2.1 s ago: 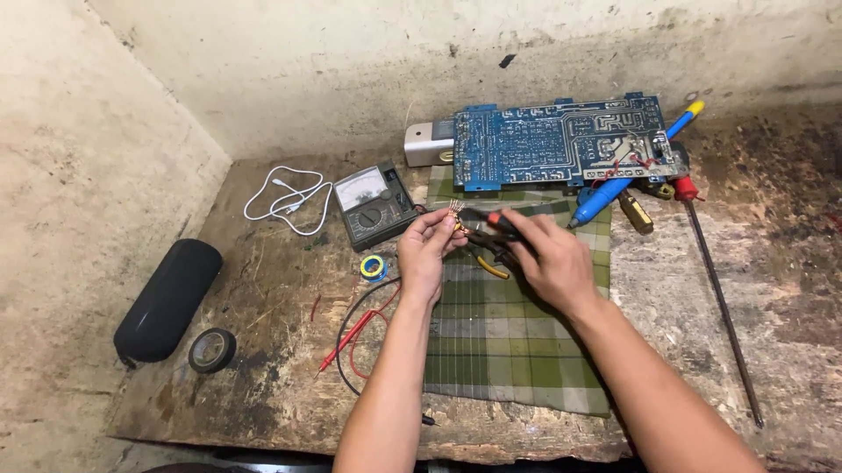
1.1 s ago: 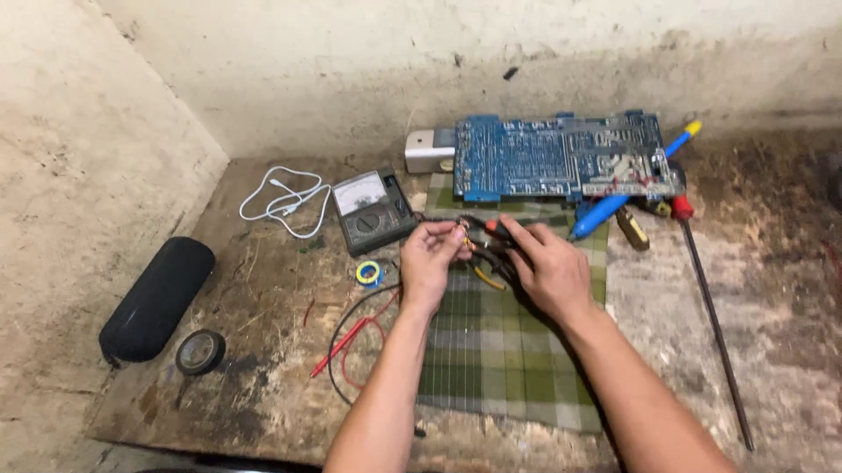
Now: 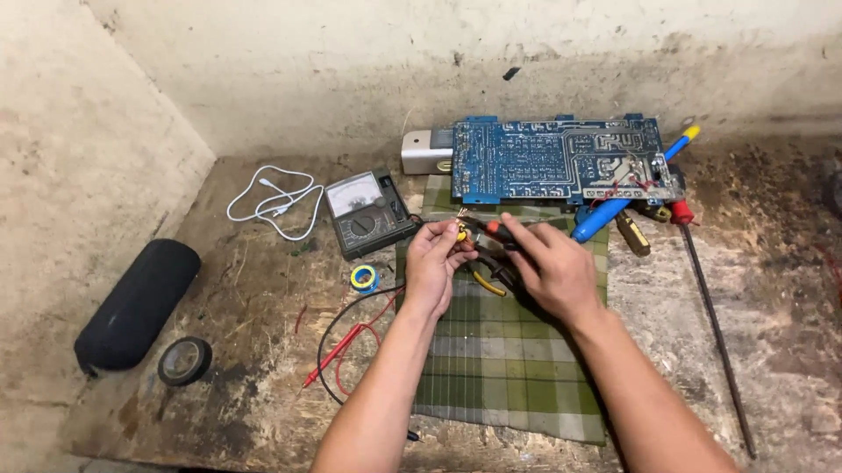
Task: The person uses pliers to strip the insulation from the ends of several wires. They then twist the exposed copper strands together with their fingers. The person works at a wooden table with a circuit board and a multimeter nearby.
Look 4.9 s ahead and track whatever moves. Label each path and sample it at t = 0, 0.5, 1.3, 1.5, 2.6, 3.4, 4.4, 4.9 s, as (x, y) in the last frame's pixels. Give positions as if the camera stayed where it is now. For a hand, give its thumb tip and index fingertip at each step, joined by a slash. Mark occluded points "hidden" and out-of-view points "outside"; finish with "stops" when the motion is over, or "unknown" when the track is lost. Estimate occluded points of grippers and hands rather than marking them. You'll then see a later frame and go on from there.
small bundle of colored wires: (462, 231) (460, 231) (461, 228) (460, 229) (490, 236) (469, 234) (466, 231) (464, 229)
orange and black utility knife: (504, 231) (524, 217) (516, 218) (513, 222) (538, 226) (524, 241) (515, 241) (515, 239)
left hand: (454, 224)/(456, 223) (452, 224)/(454, 223) (454, 223)/(451, 221) (454, 225)/(448, 220) (485, 248)/(492, 245) (471, 232)/(476, 243) stops
right hand: (515, 248)/(508, 219) (527, 241)/(522, 208) (521, 241)/(515, 207) (521, 241)/(515, 208) (507, 243)/(529, 220) (516, 251)/(519, 224) (506, 252)/(511, 226) (508, 251)/(512, 224)

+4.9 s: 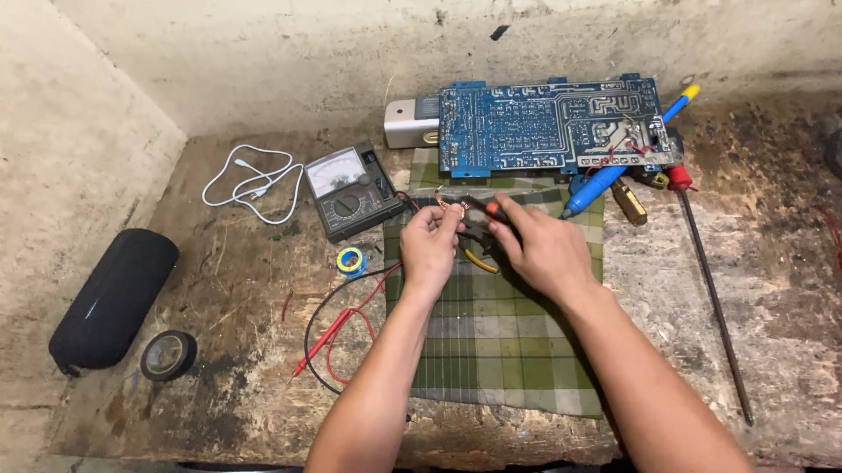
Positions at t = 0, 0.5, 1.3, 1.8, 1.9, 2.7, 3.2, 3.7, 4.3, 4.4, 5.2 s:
orange and black utility knife: (503, 214) (507, 213) (506, 206) (508, 208) (500, 213) (531, 193) (504, 214) (507, 206) (500, 208) (514, 203) (498, 211)
right hand: (496, 228)/(499, 199) (501, 229)/(504, 198) (497, 220)/(504, 191) (497, 222)/(499, 189) (491, 226)/(491, 194) (517, 207)/(519, 176) (498, 221)/(495, 190) (502, 217)/(505, 190) (496, 218)/(495, 188) (503, 214)/(502, 182) (493, 220)/(493, 188)

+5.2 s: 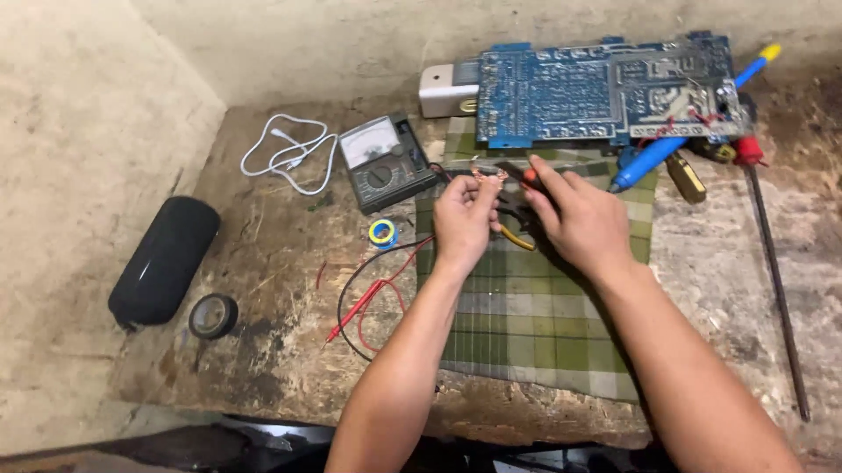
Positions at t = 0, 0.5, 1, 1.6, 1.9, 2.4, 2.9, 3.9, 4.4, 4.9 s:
small bundle of colored wires: (485, 177) (481, 175) (469, 169) (473, 171) (475, 172) (456, 169) (449, 167) (462, 172) (466, 170) (473, 173)
orange and black utility knife: (538, 183) (543, 181) (552, 170) (547, 174) (548, 175) (504, 175) (514, 151) (588, 201) stops
left hand: (492, 181)/(492, 191) (491, 178)/(492, 189) (482, 178)/(483, 188) (480, 177)/(483, 187) (482, 177)/(485, 188) (466, 172)/(470, 182) (456, 169)/(460, 181) (471, 177)/(468, 182) (466, 169)/(464, 168) (474, 173)/(472, 172)
right hand: (532, 193)/(534, 158) (535, 189)/(539, 157) (540, 191)/(544, 157) (533, 190)/(536, 155) (533, 191)/(539, 154) (502, 181)/(502, 156) (500, 162)/(500, 141) (496, 181)/(487, 159) (490, 184)/(484, 183) (491, 184)/(488, 190)

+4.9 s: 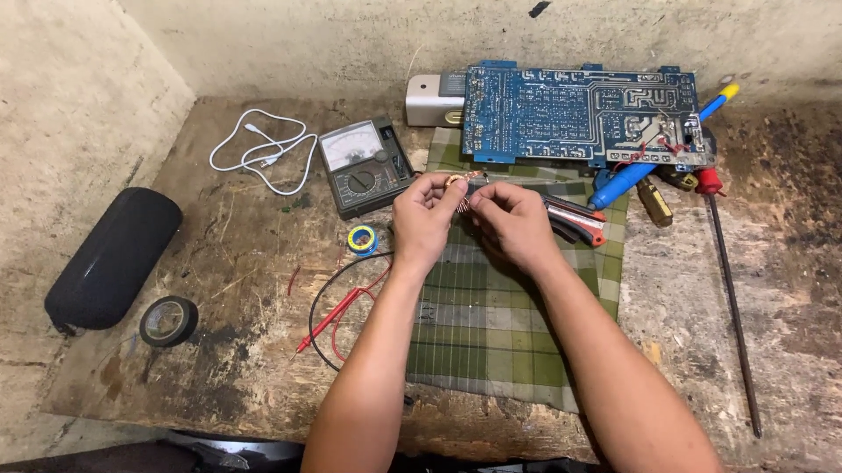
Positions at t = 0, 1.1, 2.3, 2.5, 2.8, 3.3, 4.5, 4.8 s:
left hand: (461, 183)/(459, 181) (455, 181)/(454, 180) (448, 184)/(449, 203) (446, 181)/(447, 202) (445, 179)/(447, 201) (444, 179)/(447, 200) (446, 176)/(448, 195) (442, 171)/(446, 179)
right hand: (476, 195)/(473, 200) (473, 200)/(469, 200) (470, 197)/(467, 199) (469, 198)/(465, 200) (461, 204)/(457, 198) (463, 202)/(461, 196) (464, 199)/(459, 194) (459, 206)/(461, 196)

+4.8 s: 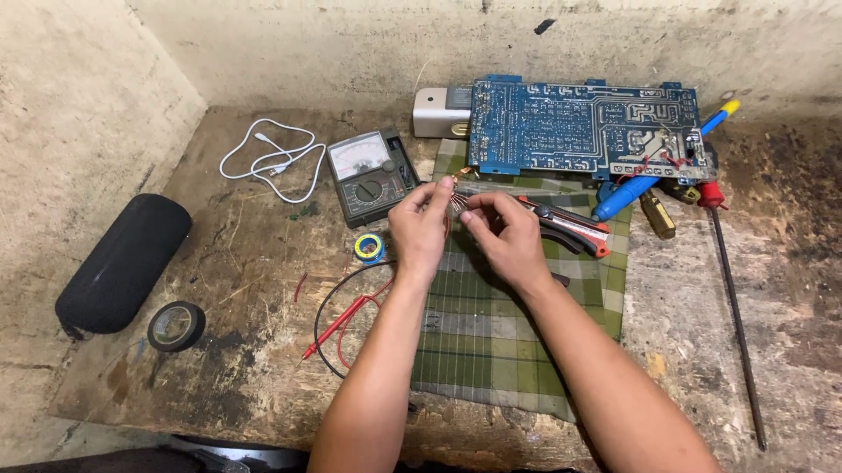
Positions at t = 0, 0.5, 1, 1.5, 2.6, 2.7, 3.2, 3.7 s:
right hand: (466, 214)/(468, 205) (475, 203)/(473, 184) (478, 204)/(476, 178) (475, 204)/(470, 189) (477, 205)/(474, 185) (477, 205)/(473, 187) (473, 208)/(474, 177) (474, 210)/(474, 178)

